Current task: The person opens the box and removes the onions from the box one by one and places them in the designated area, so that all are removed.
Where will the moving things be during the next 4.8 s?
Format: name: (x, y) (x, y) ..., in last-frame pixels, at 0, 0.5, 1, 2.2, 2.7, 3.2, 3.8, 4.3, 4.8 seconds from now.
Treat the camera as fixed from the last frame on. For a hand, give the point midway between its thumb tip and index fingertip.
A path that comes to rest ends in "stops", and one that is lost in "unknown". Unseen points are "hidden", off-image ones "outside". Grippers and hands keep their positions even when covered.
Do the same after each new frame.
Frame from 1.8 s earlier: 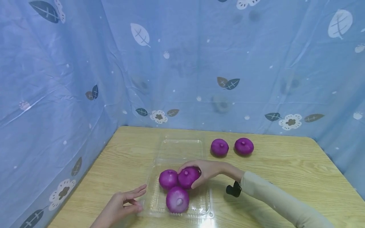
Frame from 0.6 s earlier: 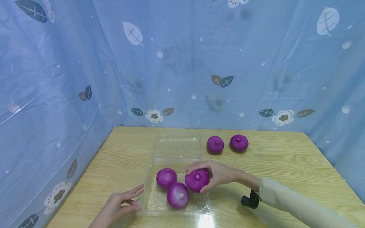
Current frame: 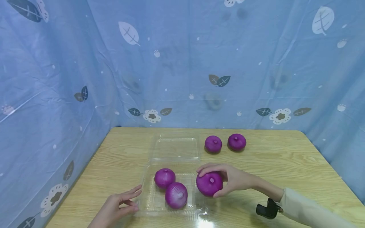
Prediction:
purple onion: (209, 183) (237, 174) (258, 163) (262, 143) (260, 142) stops
right hand: (208, 188) (236, 177) (257, 164) (261, 142) stops

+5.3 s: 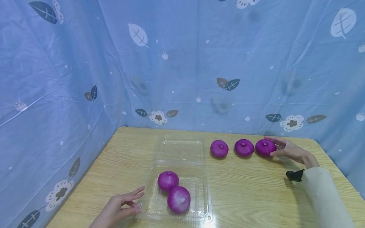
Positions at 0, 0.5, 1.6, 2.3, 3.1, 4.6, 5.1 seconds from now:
purple onion with a pale patch: (179, 199) (179, 199) (179, 199) (179, 199) (184, 199) (224, 194) (225, 188)
right hand: (270, 147) (275, 137) (216, 191) (178, 197) (180, 207) (222, 195) (223, 191)

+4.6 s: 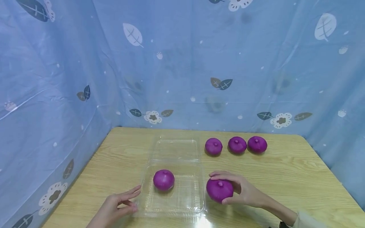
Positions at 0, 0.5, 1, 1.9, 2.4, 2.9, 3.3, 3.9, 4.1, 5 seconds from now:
purple onion with a pale patch: (220, 189) (220, 184) (218, 170) (218, 168) (217, 168) (215, 167) (215, 167) (218, 168) (217, 168) (215, 169)
right hand: (219, 190) (219, 187) (215, 175) (217, 170) (217, 170) (219, 168) (219, 166) (222, 166) (222, 166) (226, 157)

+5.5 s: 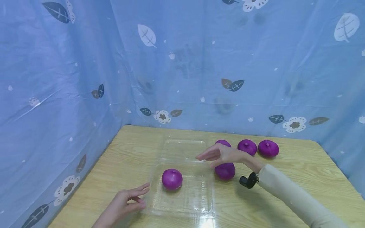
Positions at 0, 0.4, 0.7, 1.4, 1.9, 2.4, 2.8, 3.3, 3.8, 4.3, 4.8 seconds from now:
purple onion: (172, 179) (172, 179) (172, 179) (183, 192) (184, 197) (186, 190) (194, 182) (200, 175) (211, 182) (241, 186) (256, 187)
right hand: (205, 164) (182, 172) (170, 173) (179, 189) (183, 200) (184, 194) (192, 190) (195, 181) (208, 187) (238, 192) (251, 192)

